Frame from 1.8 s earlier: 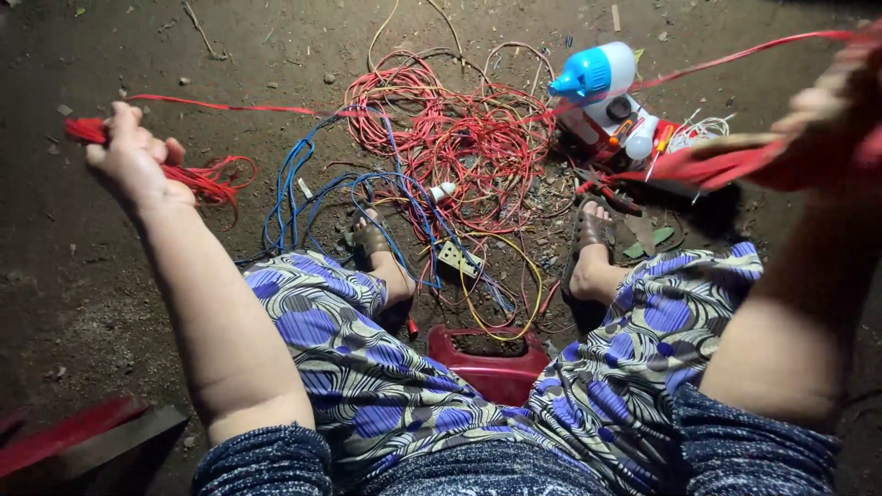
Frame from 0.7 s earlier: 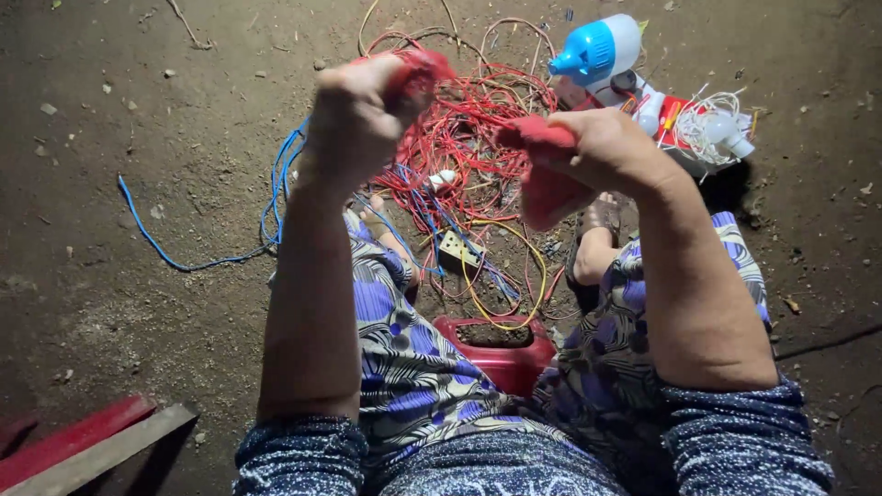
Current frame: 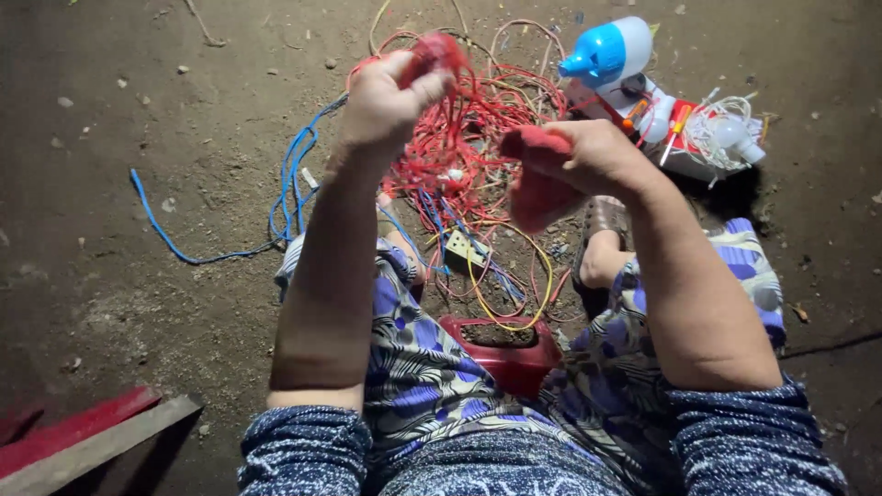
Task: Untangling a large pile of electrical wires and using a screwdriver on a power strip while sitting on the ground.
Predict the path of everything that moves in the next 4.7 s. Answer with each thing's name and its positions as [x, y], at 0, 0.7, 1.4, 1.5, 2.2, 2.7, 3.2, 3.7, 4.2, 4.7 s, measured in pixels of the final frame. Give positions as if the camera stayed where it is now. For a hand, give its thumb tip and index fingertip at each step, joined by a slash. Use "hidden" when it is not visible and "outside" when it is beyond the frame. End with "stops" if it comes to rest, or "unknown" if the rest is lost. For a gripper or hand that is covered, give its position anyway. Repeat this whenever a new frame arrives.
coiled red wire: [434, 103] [339, 96] [353, 96] [354, 96] [351, 94] [499, 92] [246, 108] [283, 110] [457, 109] [473, 143]
red work glove: [540, 179] [564, 184] [413, 231] [413, 231] [423, 238] [498, 168] [529, 190] [563, 138] [524, 189] [558, 196]
left hand: [441, 81]/[449, 74] [264, 38]/[277, 43] [283, 37]/[292, 56] [284, 38]/[294, 58] [291, 27]/[302, 38] [501, 99]/[502, 107] [112, 45]/[127, 51] [176, 53]/[189, 46] [479, 105]/[487, 113] [492, 148]/[480, 159]
right hand: [530, 162]/[533, 159] [560, 169]/[547, 145] [385, 284]/[338, 277] [375, 281]/[327, 270] [414, 227]/[403, 198] [498, 148]/[527, 41] [530, 180]/[531, 168] [561, 126]/[553, 104] [523, 160]/[525, 150] [555, 168]/[549, 160]

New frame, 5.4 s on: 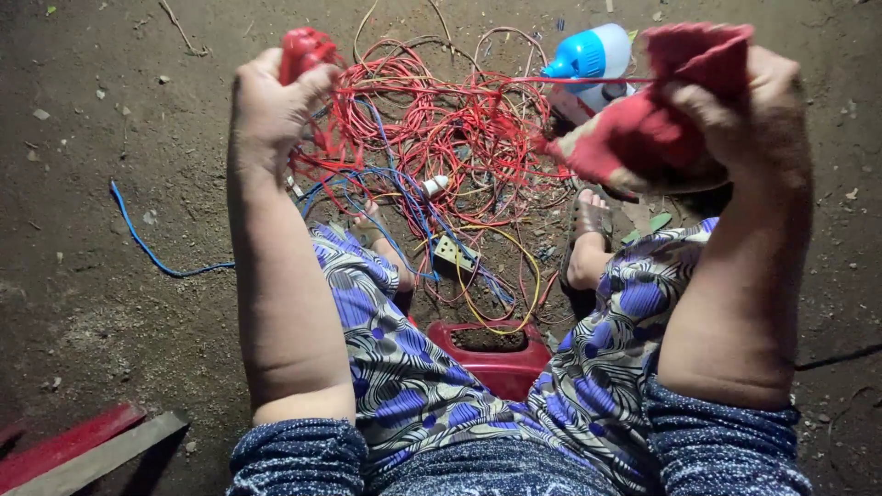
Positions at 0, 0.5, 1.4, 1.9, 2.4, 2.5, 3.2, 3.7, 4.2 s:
coiled red wire: [314, 90] [170, 134] [350, 116] [450, 85] [371, 77] [363, 86] [384, 120] [341, 108] [303, 113]
red work glove: [661, 117] [629, 129] [564, 152] [464, 212] [587, 172] [601, 183] [523, 235] [498, 262] [521, 261]
left hand: [331, 73]/[316, 54] [146, 93]/[129, 101] [360, 104]/[361, 92] [468, 87]/[466, 88] [328, 27]/[348, 49] [297, 23]/[316, 40] [285, 56]/[307, 73] [232, 52]/[260, 58] [159, 83]/[170, 88]

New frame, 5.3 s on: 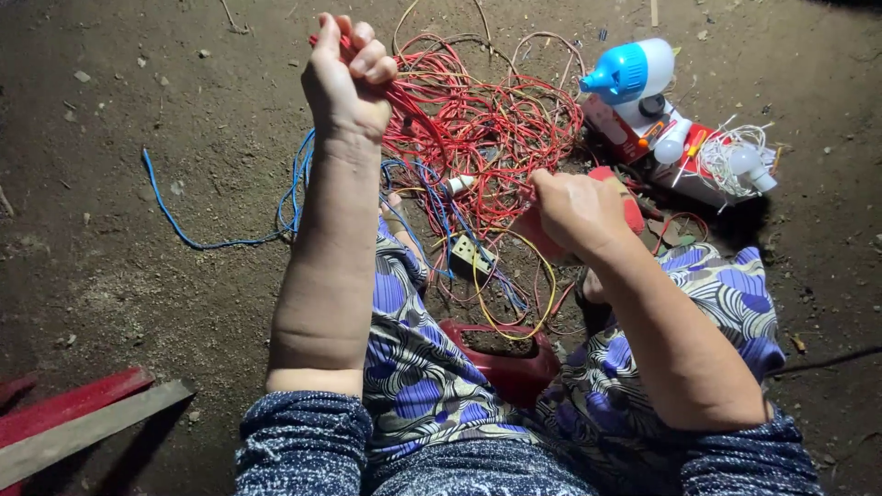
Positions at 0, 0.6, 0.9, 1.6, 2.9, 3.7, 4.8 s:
coiled red wire: [402, 99] [509, 159] [530, 175] [517, 171] [503, 124] [506, 125] [526, 134]
red work glove: [572, 220] [584, 210] [600, 199] [642, 180] [590, 249] [559, 243] [577, 230]
left hand: [320, 18]/[343, 22] [543, 157]/[528, 161] [556, 155]/[540, 184] [464, 164]/[475, 169] [470, 63]/[488, 84] [520, 133]/[523, 135] [524, 169]/[526, 152]
right hand: [541, 187]/[550, 215] [536, 199]/[550, 187] [560, 178]/[577, 170] [649, 140]/[658, 138] [563, 210]/[573, 213] [529, 208]/[540, 204] [568, 201]/[563, 128]

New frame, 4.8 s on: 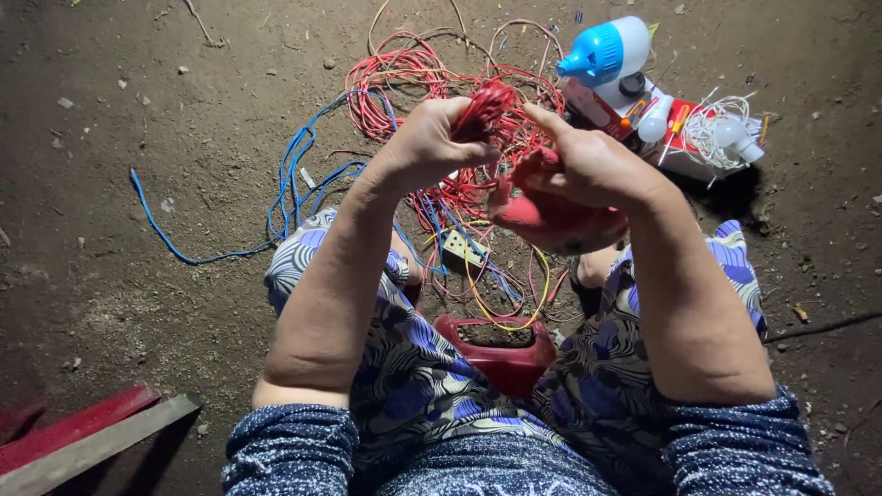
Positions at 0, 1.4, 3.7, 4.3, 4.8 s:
coiled red wire: [487, 121] [248, 88] [239, 49] [282, 28] [257, 38]
red work glove: [551, 214] [756, 107] hidden [486, 189] [467, 216]
left hand: [489, 156]/[488, 139] [233, 54]/[222, 57] [262, 54]/[250, 67] [277, 39]/[261, 53] [216, 33]/[206, 25]
right hand: [539, 184]/[527, 112] [855, 47]/[846, 45] unknown

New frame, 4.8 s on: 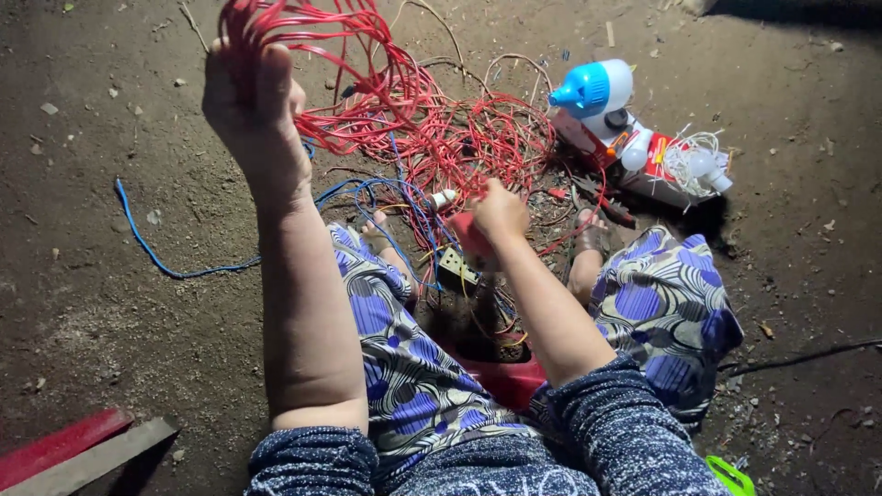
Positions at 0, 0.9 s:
coiled red wire: [314, 62] [224, 84]
red work glove: [471, 237] [524, 263]
left hand: [279, 56]/[266, 47] [171, 60]/[167, 54]
right hand: [478, 196]/[484, 188] [507, 223]/[481, 198]

